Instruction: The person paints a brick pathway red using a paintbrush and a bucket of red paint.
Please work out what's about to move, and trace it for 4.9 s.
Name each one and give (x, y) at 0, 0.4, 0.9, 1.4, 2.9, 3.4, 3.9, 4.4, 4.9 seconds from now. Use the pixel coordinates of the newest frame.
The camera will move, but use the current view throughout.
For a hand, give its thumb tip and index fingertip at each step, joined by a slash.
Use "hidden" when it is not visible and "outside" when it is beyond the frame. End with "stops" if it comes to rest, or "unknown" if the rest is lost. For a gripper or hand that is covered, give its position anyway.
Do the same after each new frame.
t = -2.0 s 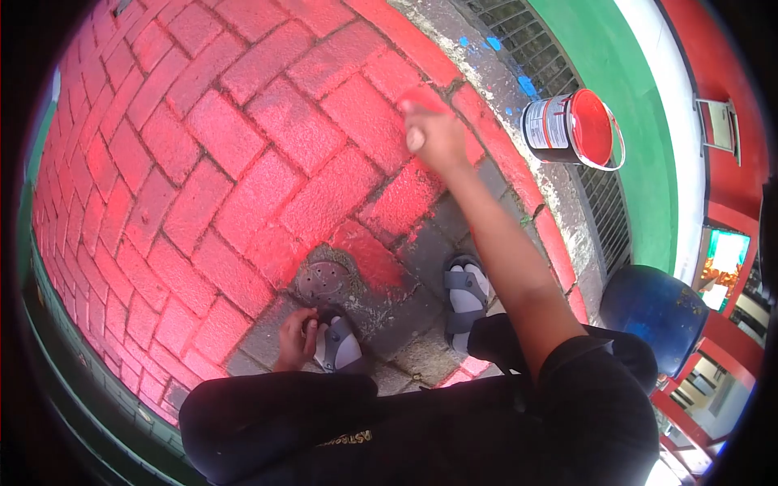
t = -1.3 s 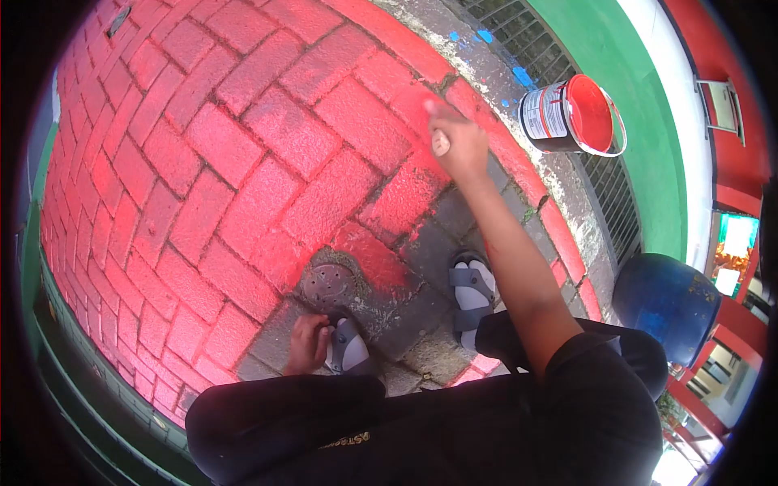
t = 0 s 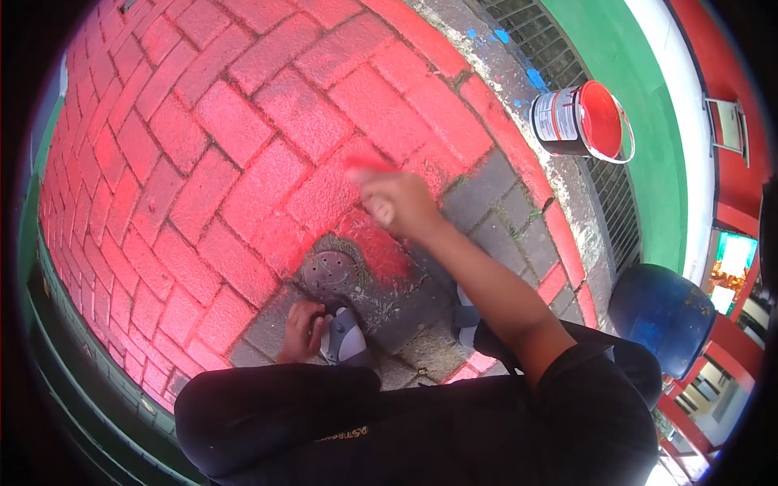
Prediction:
paintbrush with wooden handle: (370, 182) (446, 108) (509, 125) (467, 162) (464, 161) (443, 213) (383, 161) (375, 232) (382, 311)
left hand: (320, 318)/(320, 308) (318, 322)/(317, 312) (314, 324)/(315, 315) (313, 325)/(314, 315) (326, 315)/(327, 304) (322, 316)/(324, 305) (311, 302)/(310, 293) (310, 308)/(311, 300) (305, 311)/(305, 303)
right hand: (382, 191)/(376, 190) (437, 123)/(440, 130) (502, 125)/(502, 130) (475, 163)/(474, 164) (454, 168)/(453, 175) (444, 198)/(452, 213) (382, 173)/(384, 182) (378, 242)/(379, 243) (393, 308)/(394, 311)

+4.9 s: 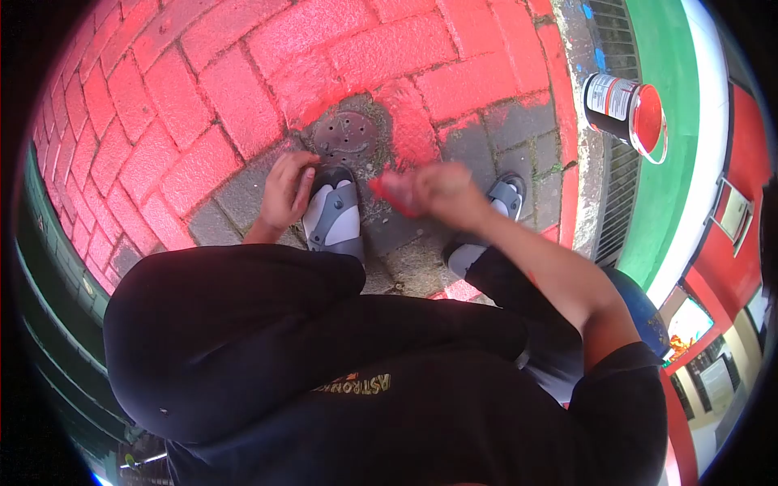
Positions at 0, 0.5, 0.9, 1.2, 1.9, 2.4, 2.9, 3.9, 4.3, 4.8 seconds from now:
paintbrush with wooden handle: (404, 191) (392, 220) (525, 119) (438, 177) (545, 130) (596, 138) (648, 125) (667, 172) (502, 124) (486, 120)
left hand: (310, 169)/(313, 159) (310, 167)/(314, 159) (314, 167)/(320, 159) (315, 166)/(322, 159) (318, 169)/(324, 162) (316, 182)/(323, 175) (314, 191)/(319, 181) (312, 187)/(316, 178) (315, 179)/(322, 171) (306, 176)/(312, 167)
right hand: (417, 192)/(419, 195) (395, 238)/(395, 232) (508, 140)/(509, 149) (459, 185)/(456, 190) (549, 133)/(548, 141) (606, 151)/(602, 152) (649, 118)/(656, 127) (674, 184)/(676, 182) (514, 123)/(529, 121) (488, 115)/(505, 117)

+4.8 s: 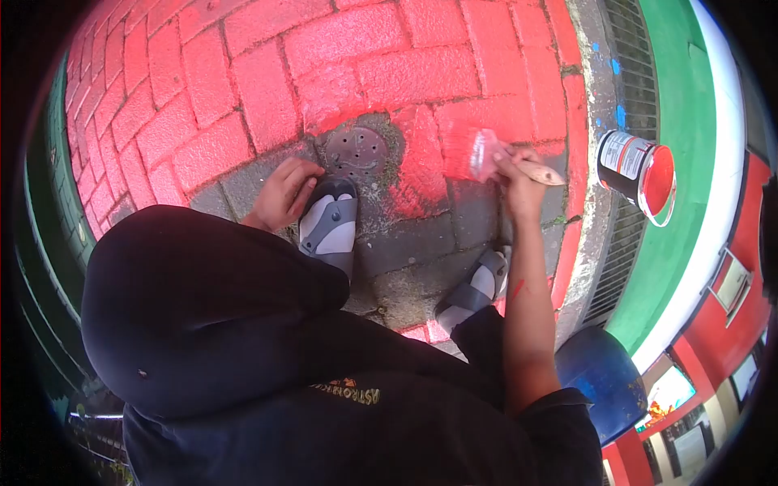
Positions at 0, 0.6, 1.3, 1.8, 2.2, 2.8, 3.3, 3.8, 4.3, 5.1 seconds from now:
paintbrush with wooden handle: (496, 159) (462, 152) (470, 167) (431, 231) (412, 230) (429, 219) (436, 196) (461, 223) (425, 204) (488, 204)
right hand: (499, 155)/(515, 160) (469, 153)/(470, 165) (471, 156)/(469, 176) (436, 233)/(434, 223) (411, 240)/(407, 247) (435, 229)/(438, 228) (438, 189)/(447, 200) (456, 220)/(469, 229) (421, 226)/(417, 221) (489, 208)/(492, 210)

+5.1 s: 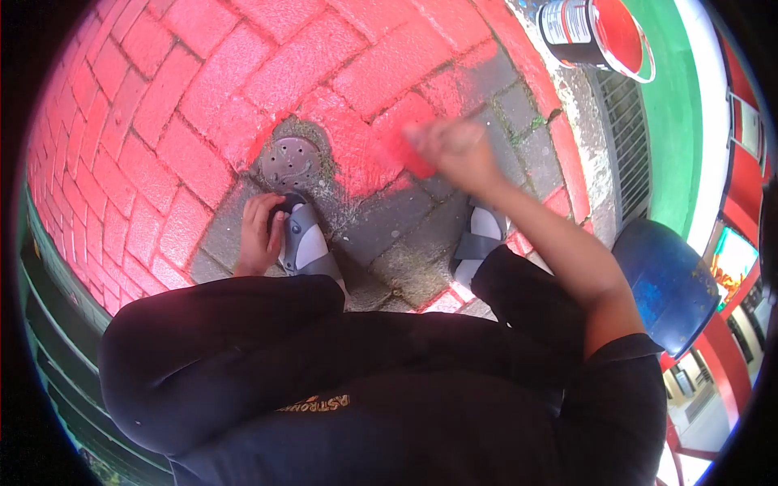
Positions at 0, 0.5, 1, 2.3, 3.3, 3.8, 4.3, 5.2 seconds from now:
paintbrush with wooden handle: (423, 145) (453, 181) (449, 182) (532, 55) (475, 92) (642, 33) (645, 53) (487, 77)
left hand: (277, 213)/(279, 200) (273, 217)/(275, 204) (268, 219)/(270, 207) (257, 215)/(261, 204) (262, 216)/(265, 204) (268, 212)/(270, 202) (269, 216)/(272, 204) (258, 213)/(262, 202)
right hand: (427, 149)/(430, 149) (466, 187)/(475, 180) (469, 180)/(479, 177) (518, 73)/(517, 77) (478, 91)/(482, 97) (640, 26)/(650, 31) (646, 49)/(658, 58) (495, 86)/(493, 90)

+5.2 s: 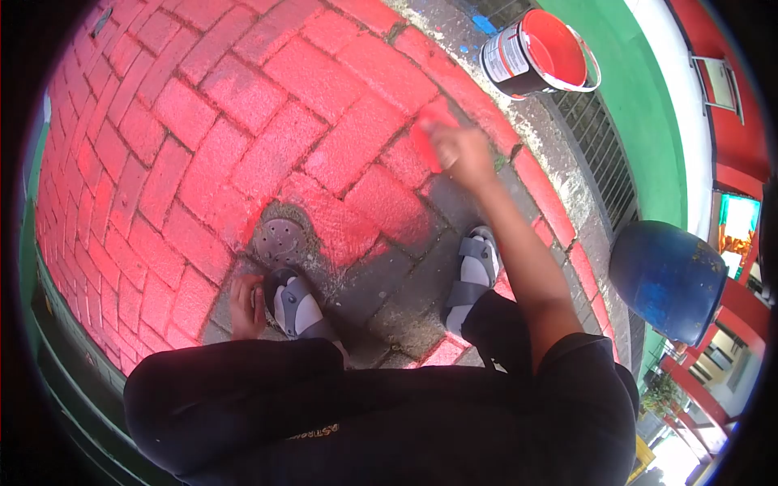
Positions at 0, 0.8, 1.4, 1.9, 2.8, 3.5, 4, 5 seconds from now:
paintbrush with wooden handle: (435, 136) (423, 150) (435, 134) (461, 104) (423, 138) (449, 152) (417, 174) (374, 240)
right hand: (444, 142)/(443, 147) (438, 161)/(437, 164) (445, 141)/(445, 140) (456, 117)/(459, 121) (412, 139)/(429, 144) (445, 152)/(462, 158) (421, 171)/(425, 176) (376, 256)/(368, 253)

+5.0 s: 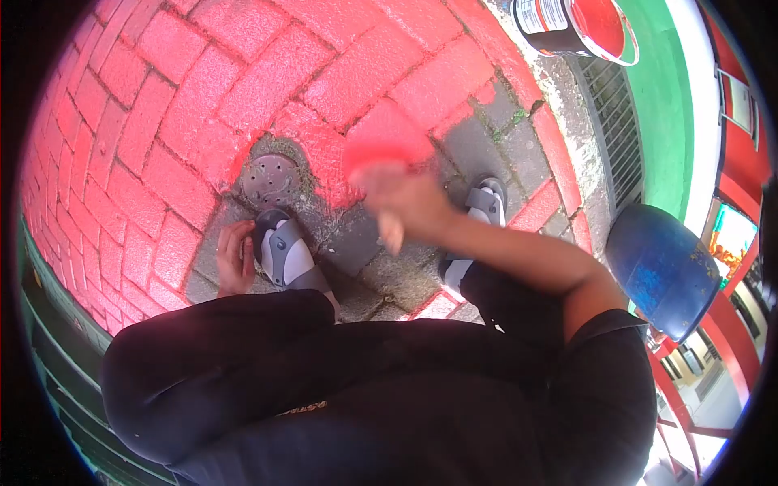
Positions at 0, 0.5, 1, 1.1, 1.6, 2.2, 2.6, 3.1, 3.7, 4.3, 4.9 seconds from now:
paintbrush with wooden handle: (381, 182) (433, 184) (430, 194) (400, 223) (383, 236) (456, 168) (410, 202) (426, 207) (450, 163) (518, 100) (503, 104)
right hand: (381, 201)/(372, 197) (439, 205)/(441, 204) (427, 210)/(429, 213) (412, 241)/(409, 235) (402, 236)/(393, 230) (455, 170)/(453, 175) (428, 212)/(431, 217) (448, 219)/(445, 218) (442, 174)/(442, 176) (512, 109)/(512, 109) (500, 120)/(500, 126)

